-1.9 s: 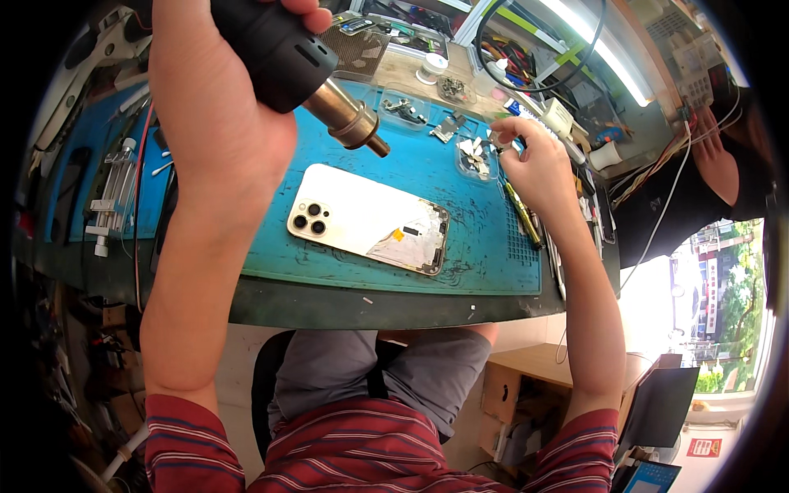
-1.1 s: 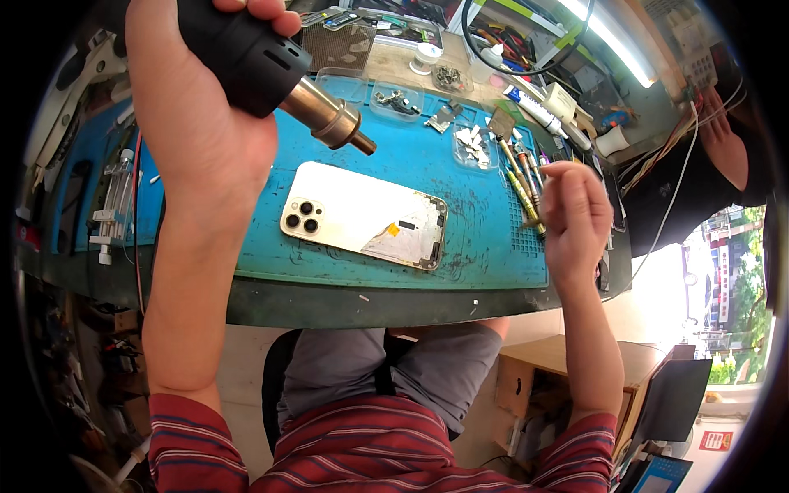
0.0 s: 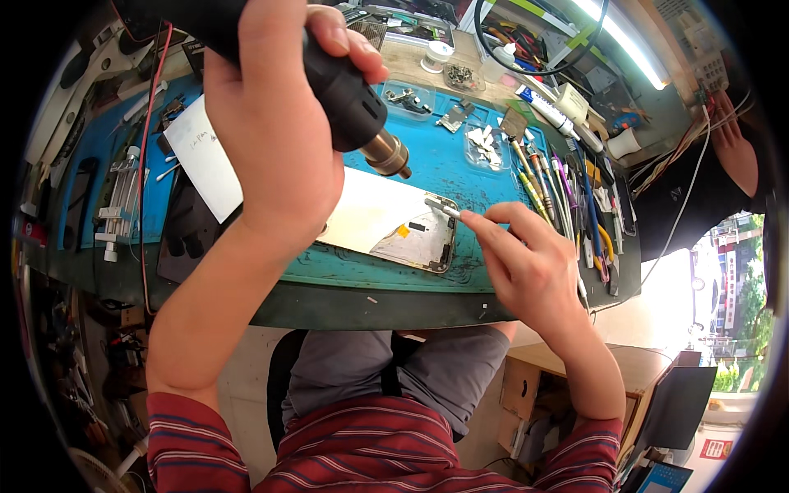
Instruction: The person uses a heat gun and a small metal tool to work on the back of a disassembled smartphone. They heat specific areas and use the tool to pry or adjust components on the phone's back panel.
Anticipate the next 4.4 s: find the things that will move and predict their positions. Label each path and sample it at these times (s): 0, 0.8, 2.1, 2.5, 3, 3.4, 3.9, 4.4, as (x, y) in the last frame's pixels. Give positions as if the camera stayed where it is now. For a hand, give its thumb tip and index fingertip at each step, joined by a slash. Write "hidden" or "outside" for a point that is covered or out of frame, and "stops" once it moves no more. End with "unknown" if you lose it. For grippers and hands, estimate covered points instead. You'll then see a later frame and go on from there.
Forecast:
black heat gun: (327, 80) (343, 83) hidden (343, 83) (301, 67) (299, 63) (292, 69) (322, 79)
yellow-handled metal pry knife: (459, 216) (438, 225) (439, 224) (447, 219) (525, 162) (525, 171) (525, 182) (468, 214)
left hand: outside (367, 32)/(375, 24) unknown
right hand: (491, 238)/(472, 217) (462, 277)/(452, 230) (464, 276)/(455, 225) (465, 245)/(454, 220) (531, 170)/(532, 167) (510, 139)/(515, 138) (521, 146)/(506, 131) (493, 235)/(472, 212)

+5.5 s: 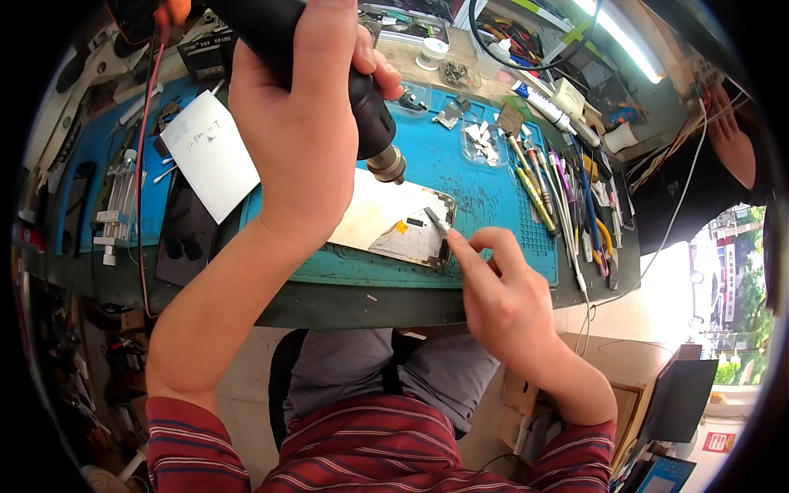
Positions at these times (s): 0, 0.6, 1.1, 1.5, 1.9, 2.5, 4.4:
black heat gun: (339, 86) (266, 106) (282, 107) (339, 100) (280, 97) (186, 150) hidden
left hand: (291, 11)/(326, 12) (254, 24)/(285, 13) (275, 33)/(304, 25) (369, 39)/(371, 30) (277, 16)/(306, 14) (155, 79)/(204, 56) unknown
right hand: (477, 278)/(457, 238) (463, 296)/(457, 232) (471, 275)/(453, 234) (466, 299)/(457, 231) (467, 304)/(456, 233) (471, 269)/(452, 229) (469, 265)/(454, 229)

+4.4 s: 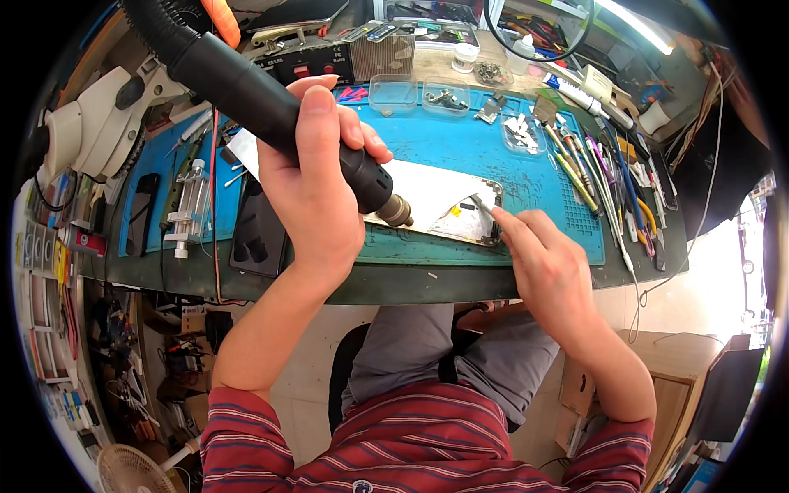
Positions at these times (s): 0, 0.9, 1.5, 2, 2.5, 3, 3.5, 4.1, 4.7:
black heat gun: hidden hidden hidden (307, 146) (303, 148) (304, 150) (297, 154) (253, 125) (309, 108)
yellow-handled metal pry knife: (492, 214) (464, 243) (463, 242) (467, 243) (462, 242) (461, 241) (459, 241) (506, 172) (497, 165)
right hand: (518, 246)/(501, 213) (497, 280)/(475, 241) (500, 279)/(475, 242) (500, 276)/(479, 241) (494, 276)/(474, 243) (493, 272)/(472, 241) (484, 269)/(468, 242) (487, 200)/(490, 186) (481, 200)/(490, 195)

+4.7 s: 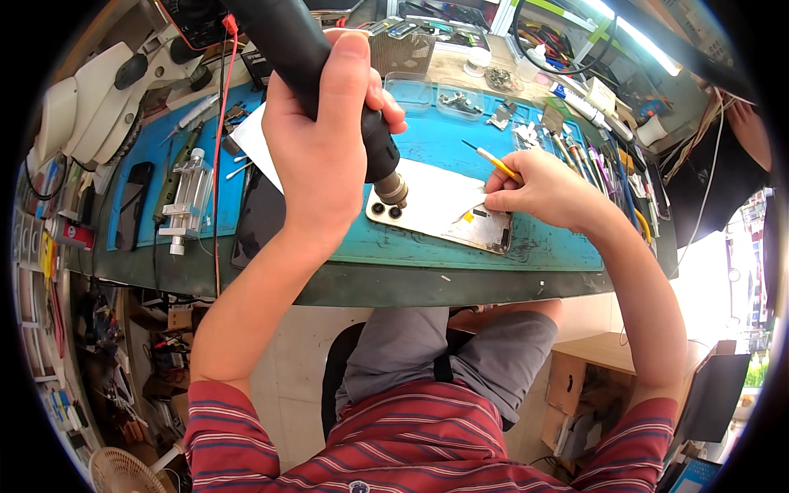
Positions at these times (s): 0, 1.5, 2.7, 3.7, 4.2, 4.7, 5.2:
black heat gun: (339, 99) (370, 93) (375, 93) (182, 337) (190, 308) stops
yellow-handled metal pry knife: (507, 170) (504, 169) (506, 166) (657, 215) (592, 153) (578, 145) (590, 144)
large back glass shard: (459, 201) (460, 201) (455, 203) (509, 159) (529, 142) (526, 141) (544, 128)
left hand: (350, 41)/(364, 41) (394, 47)/(394, 41) (401, 42)/(397, 51) (159, 325)/(196, 276) (174, 283)/(210, 244) stops
right hand: (491, 204)/(498, 200) (491, 197)/(500, 196) (491, 194)/(502, 194) (636, 203)/(638, 203) (578, 151)/(579, 140) (553, 144)/(560, 141) (568, 141)/(571, 150)

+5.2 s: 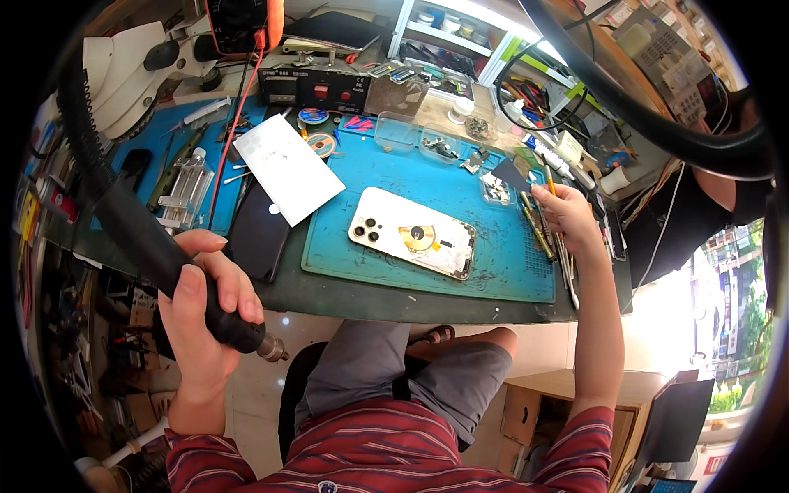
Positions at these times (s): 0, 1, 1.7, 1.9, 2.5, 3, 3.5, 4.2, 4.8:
black heat gun: (191, 290) (181, 228) (219, 186) (233, 173) (287, 144) (340, 147) (355, 154) stops
yellow-handled metal pry knife: (552, 191) (447, 265) (472, 263) (460, 263) (442, 265) (440, 265) stops
left hand: (179, 264)/(214, 235) (145, 167)/(200, 146) (192, 115)/(246, 108) (210, 98)/(256, 91) (280, 75)/(316, 78) (346, 88)/(366, 86) (371, 102)/(382, 102) stops
right hand: (532, 188)/(534, 196) (472, 278)/(452, 259) (451, 282)/(469, 223) (471, 273)/(461, 258) (468, 283)/(454, 262) (468, 286)/(453, 264) (469, 279)/(452, 261) (464, 276)/(448, 259) (463, 275)/(448, 259)

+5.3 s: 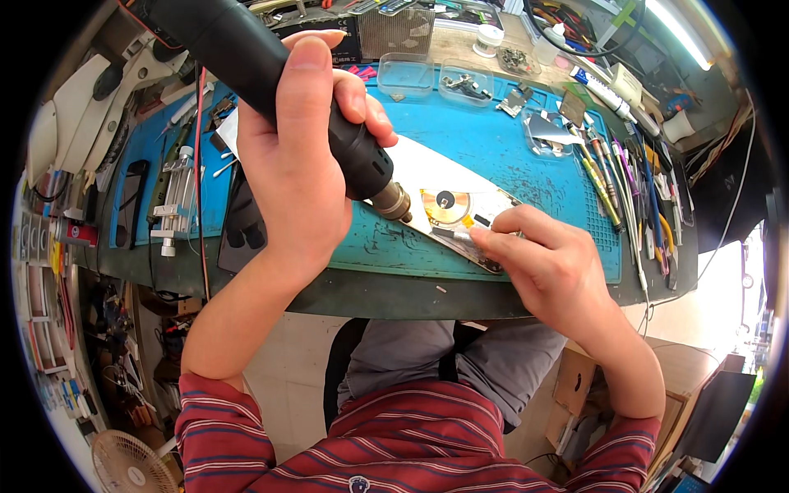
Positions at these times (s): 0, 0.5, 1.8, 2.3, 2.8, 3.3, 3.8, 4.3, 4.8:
black heat gun: (318, 118) hidden (285, 117) (284, 116) (280, 118) (150, 291) (137, 363) (135, 369) (143, 362)
yellow-handled metal pry knife: (470, 238) (467, 236) (460, 236) (460, 236) (456, 234) (436, 225) (412, 188) (466, 174) (574, 108)
small back glass shard: hidden hidden hidden hidden (412, 210) (394, 209) (393, 220) (426, 142) (544, 123)
right hand: (505, 255)/(482, 236) (502, 253)/(478, 234) (492, 259)/(473, 236) (490, 263)/(472, 236) (486, 267)/(467, 230) (464, 244)/(443, 215) (398, 226)/(420, 194) (436, 194)/(466, 182) (556, 109)/(570, 119)

